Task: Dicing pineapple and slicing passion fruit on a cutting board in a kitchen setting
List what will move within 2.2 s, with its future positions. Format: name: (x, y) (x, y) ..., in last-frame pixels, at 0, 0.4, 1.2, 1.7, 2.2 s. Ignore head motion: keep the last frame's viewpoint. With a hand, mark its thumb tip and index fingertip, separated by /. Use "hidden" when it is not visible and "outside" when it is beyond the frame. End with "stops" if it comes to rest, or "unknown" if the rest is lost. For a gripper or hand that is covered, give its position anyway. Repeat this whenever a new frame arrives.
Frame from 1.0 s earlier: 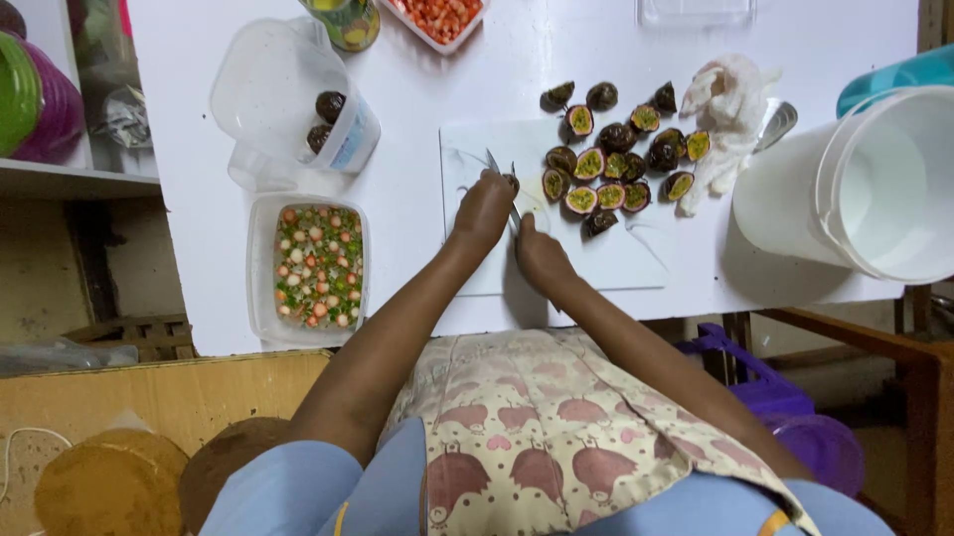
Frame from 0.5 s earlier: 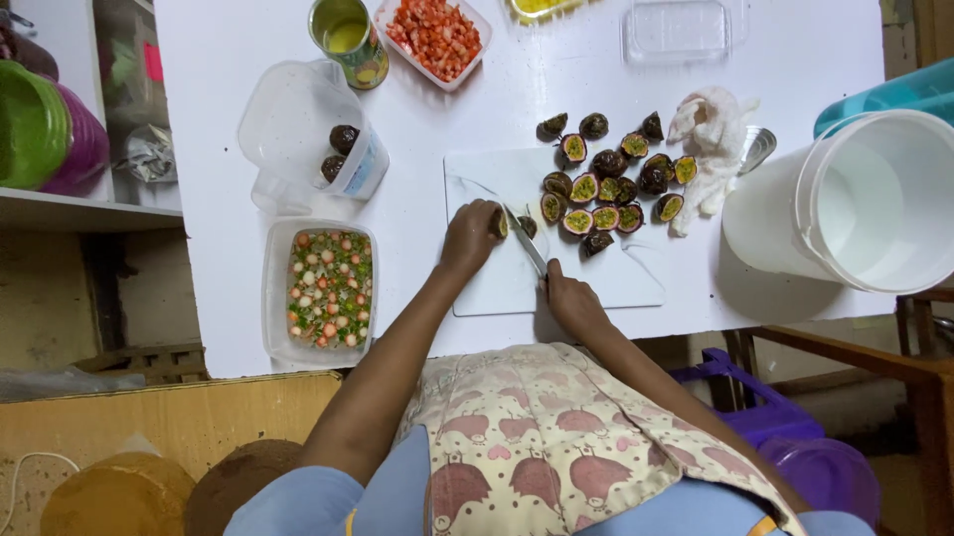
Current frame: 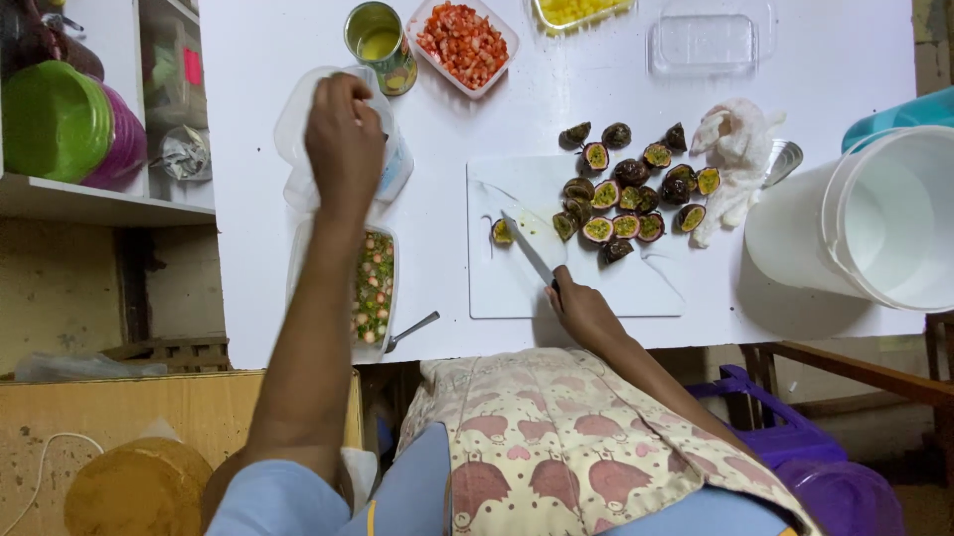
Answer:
kitchen knife: (538, 264) (532, 260) (555, 266) stops
passion fruit half: (502, 232) (528, 222) (552, 217) stops
left hand: (362, 114)/(375, 107) (372, 158)/(363, 129) (372, 104)/(362, 74) (373, 179)/(382, 158) (488, 226)/(483, 182)
right hand: (545, 293)/(557, 289) (544, 287)/(549, 285) (562, 291)/(569, 292) stops

